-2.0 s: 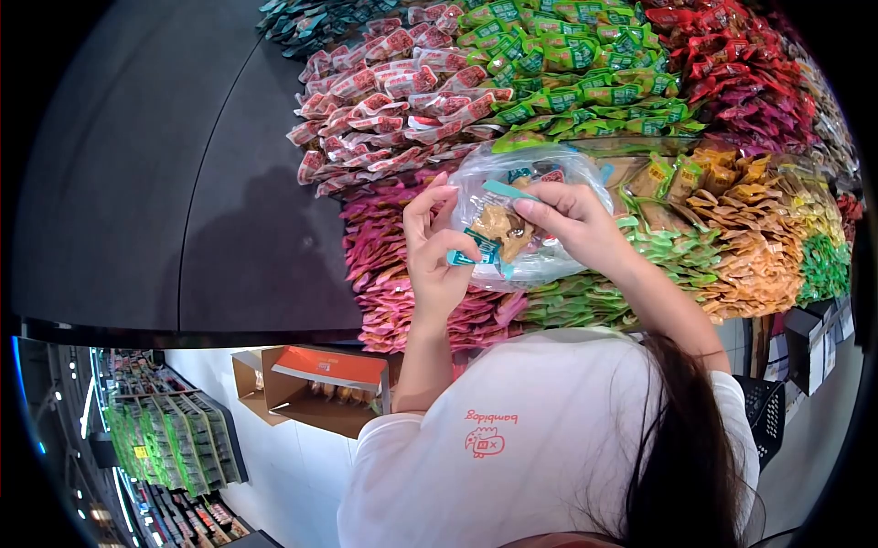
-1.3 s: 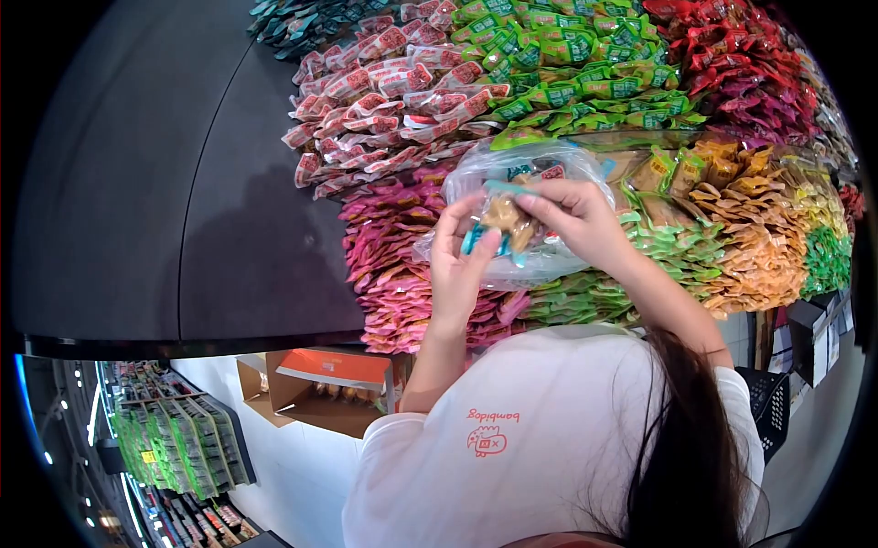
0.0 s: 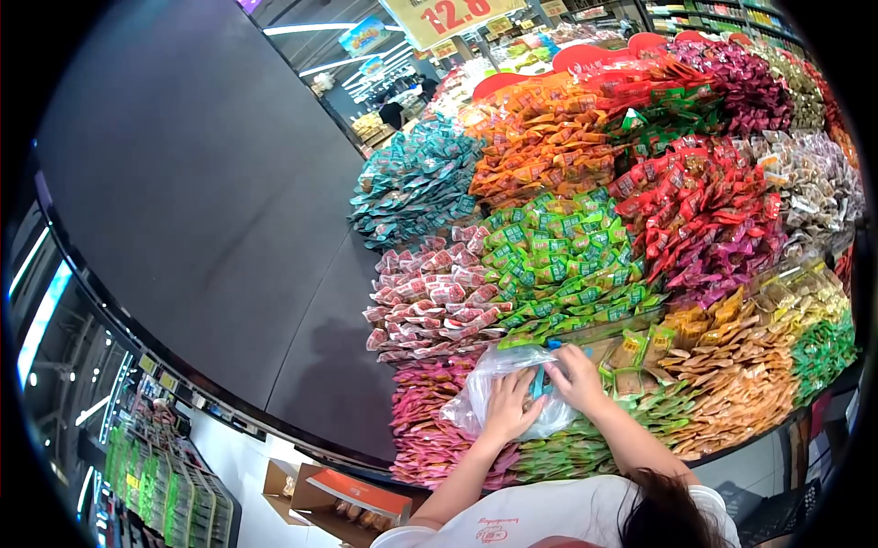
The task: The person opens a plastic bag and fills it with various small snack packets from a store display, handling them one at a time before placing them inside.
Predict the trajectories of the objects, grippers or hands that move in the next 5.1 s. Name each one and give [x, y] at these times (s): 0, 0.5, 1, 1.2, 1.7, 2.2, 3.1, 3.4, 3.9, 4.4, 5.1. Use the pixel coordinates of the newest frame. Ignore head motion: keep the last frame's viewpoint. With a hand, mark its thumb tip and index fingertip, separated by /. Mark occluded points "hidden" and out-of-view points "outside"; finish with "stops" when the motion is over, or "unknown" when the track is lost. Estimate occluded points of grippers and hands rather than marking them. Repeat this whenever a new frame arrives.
teal snack packet: [535, 384] [543, 389] [540, 390] [537, 392] [532, 390] [523, 380] [519, 376] [518, 375] [516, 375] [515, 375] [509, 377]
right hand: [548, 367]/[553, 357] [549, 375]/[552, 363] [549, 376]/[553, 363] [548, 376]/[551, 364] [545, 180]/[542, 171] [532, 134]/[523, 132] [529, 135]/[517, 129] [524, 135]/[512, 126] [516, 122]/[513, 116] [512, 86]/[518, 88] [519, 129]/[521, 130]

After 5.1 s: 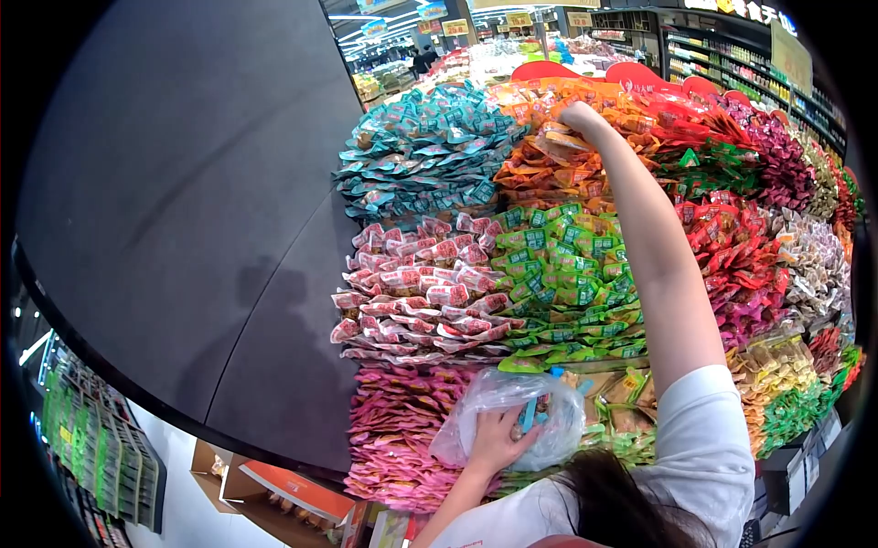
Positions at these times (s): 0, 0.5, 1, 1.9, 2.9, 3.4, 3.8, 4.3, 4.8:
teal snack packet: [528, 415] [533, 414] [506, 401] stops
bunch of orange snack packets: [562, 140] [598, 183] [533, 460] [493, 432] [487, 438] [487, 452] [475, 450] [466, 445] [469, 445]
orange snack packet: hidden hidden hidden hidden hidden [534, 428] [533, 439] [506, 461] [509, 458]
left hand: [537, 429]/[527, 398] [538, 438]/[524, 399] [495, 458]/[519, 428] [497, 440]/[509, 422] [489, 451]/[497, 428] [501, 470]/[512, 442] [487, 454]/[495, 436] [485, 445]/[480, 424] [485, 440]/[483, 423]
right hand: [562, 125]/[562, 127] [607, 154]/[599, 152] [533, 437]/[532, 437] [524, 450]/[544, 406] [527, 449]/[522, 429] [545, 438]/[548, 408] [534, 442]/[539, 413] [507, 478]/[506, 427] [514, 477]/[519, 417]

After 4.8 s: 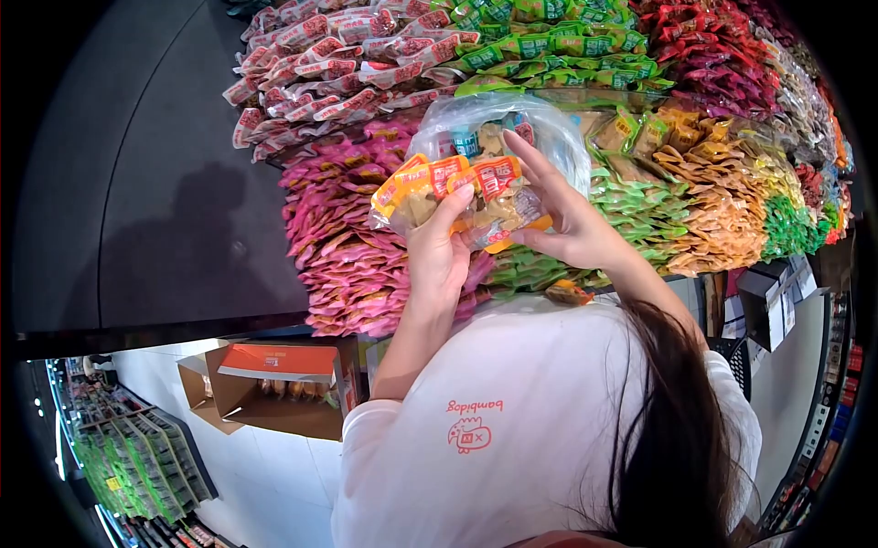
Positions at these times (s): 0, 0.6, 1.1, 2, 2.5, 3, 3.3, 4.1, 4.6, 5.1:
clear plastic bag: [501, 153] [501, 153] [501, 153] [501, 153] [501, 153] [501, 153] [501, 153] [501, 153] [500, 163] [463, 170]
bunch of orange snack packets: [442, 200] [415, 214] [406, 237] [416, 258] [447, 244] [450, 214] [481, 199] [513, 203] [502, 175] [469, 170]
orange snack packet: [568, 292] [572, 294] [575, 258] [467, 186] [461, 180] hidden hidden hidden hidden hidden
orange snack packet: [508, 203] [474, 211] [465, 233] [465, 255] [487, 246] [502, 167] [495, 144] stops
left hand: [464, 189]/[453, 169] [426, 200]/[401, 184] [420, 224]/[395, 211] [423, 250]/[408, 240] [445, 237]/[429, 215] [424, 218]/[441, 198] [458, 212]/[467, 190] [515, 252]/[517, 223] [433, 200]/[403, 181] [346, 173]/[338, 168]
right hand: [520, 237]/[507, 135] [588, 305]/[569, 284] [585, 259]/[587, 255] [507, 186]/[475, 174] [483, 265]/[468, 196] [495, 168]/[494, 138] [505, 142]/[505, 98] [509, 235]/[482, 193] [480, 178]/[467, 145] [445, 168]/[452, 124]

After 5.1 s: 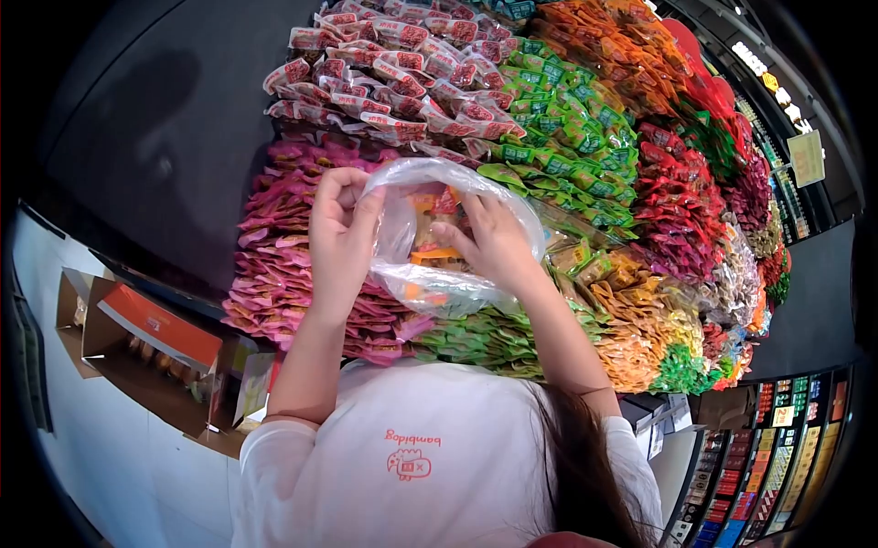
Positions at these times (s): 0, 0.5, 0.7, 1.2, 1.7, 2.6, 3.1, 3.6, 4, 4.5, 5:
clear plastic bag: [450, 236] [455, 243] [457, 244] [566, 210] [604, 263] [588, 273] [581, 276] stops
bunch of orange snack packets: [442, 236] [588, 280] stops
large green snack packets: hidden hidden hidden hidden hidden hidden [735, 163] [735, 163] [735, 163] [735, 152] [728, 147]
left hand: [378, 187]/[371, 177] [412, 273]/[417, 221] [421, 263]/[421, 212] [570, 234]/[584, 140] [592, 282]/[605, 226] [562, 250]/[584, 250] [519, 264]/[519, 238] [504, 277]/[506, 255] [500, 280]/[504, 256] [495, 280]/[498, 255] [494, 279]/[494, 252]
right hand: [440, 228]/[462, 192] [511, 237]/[541, 214] [508, 232]/[510, 227] [634, 220]/[630, 205] [669, 279]/[685, 268] [609, 323]/[613, 282] [624, 317]/[638, 287] [627, 306]/[629, 299] [704, 258]/[709, 250] [728, 164]/[737, 153] [725, 150]/[727, 147]

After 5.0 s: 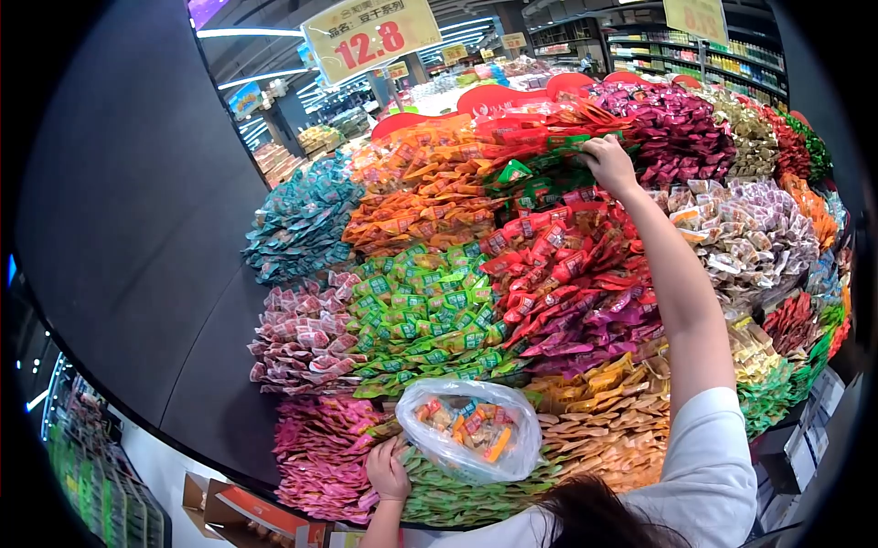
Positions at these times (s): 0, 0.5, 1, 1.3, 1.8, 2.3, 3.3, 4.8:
large green snack packets: [583, 148] [588, 131] [561, 176] [561, 176] [524, 244] [490, 285] [480, 271] hidden
left hand: [396, 457]/[394, 438] [394, 457]/[393, 440] [395, 455]/[393, 439] [395, 456]/[393, 439] [407, 383]/[399, 356] [471, 284]/[478, 275] [451, 263]/[461, 254] unknown
right hand: [582, 157]/[583, 149] [596, 100]/[599, 99] [531, 148]/[532, 138] [529, 147]/[532, 140] [497, 192]/[495, 183] [466, 252]/[469, 219] [480, 229]/[487, 226] [561, 96]/[554, 100]

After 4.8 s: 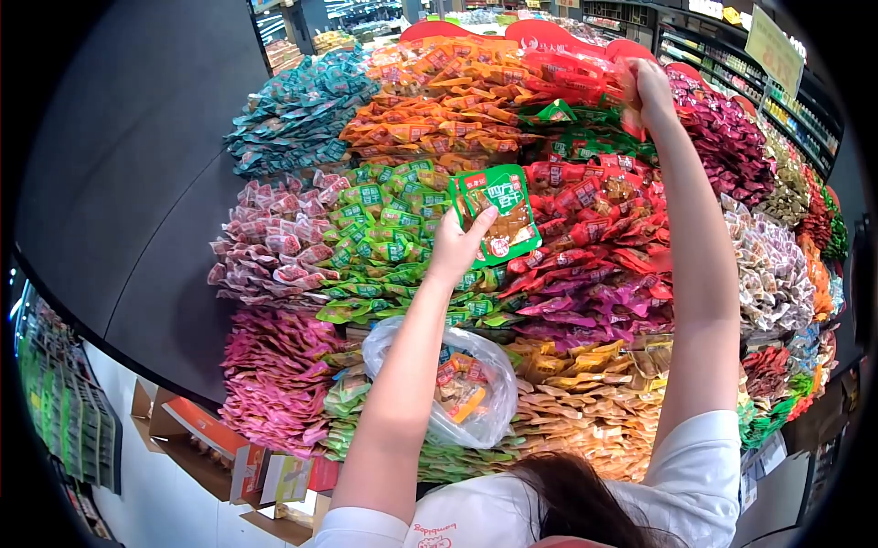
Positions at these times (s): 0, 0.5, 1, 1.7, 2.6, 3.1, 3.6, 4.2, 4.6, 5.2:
clear plastic bag: [456, 384] [456, 384] [456, 384] [456, 384] [456, 384] [456, 384] [456, 384] [432, 376] [425, 376] [422, 381]
large green snack packets: hidden [496, 215] [496, 215] [474, 244] [444, 351] [378, 339] [407, 358] stops
large red snack packets: [628, 96] [600, 116] [624, 113] [536, 286] [467, 363] [414, 369] [439, 378] [430, 378] [417, 382] [428, 384]
right hand: [633, 58]/[624, 59] [587, 92]/[586, 91] [611, 77]/[608, 73] [558, 237]/[565, 235] [492, 283]/[489, 289] [405, 372]/[429, 332] [429, 394]/[448, 336] [423, 400]/[435, 348] [423, 400]/[416, 362] [531, 377]/[528, 365]

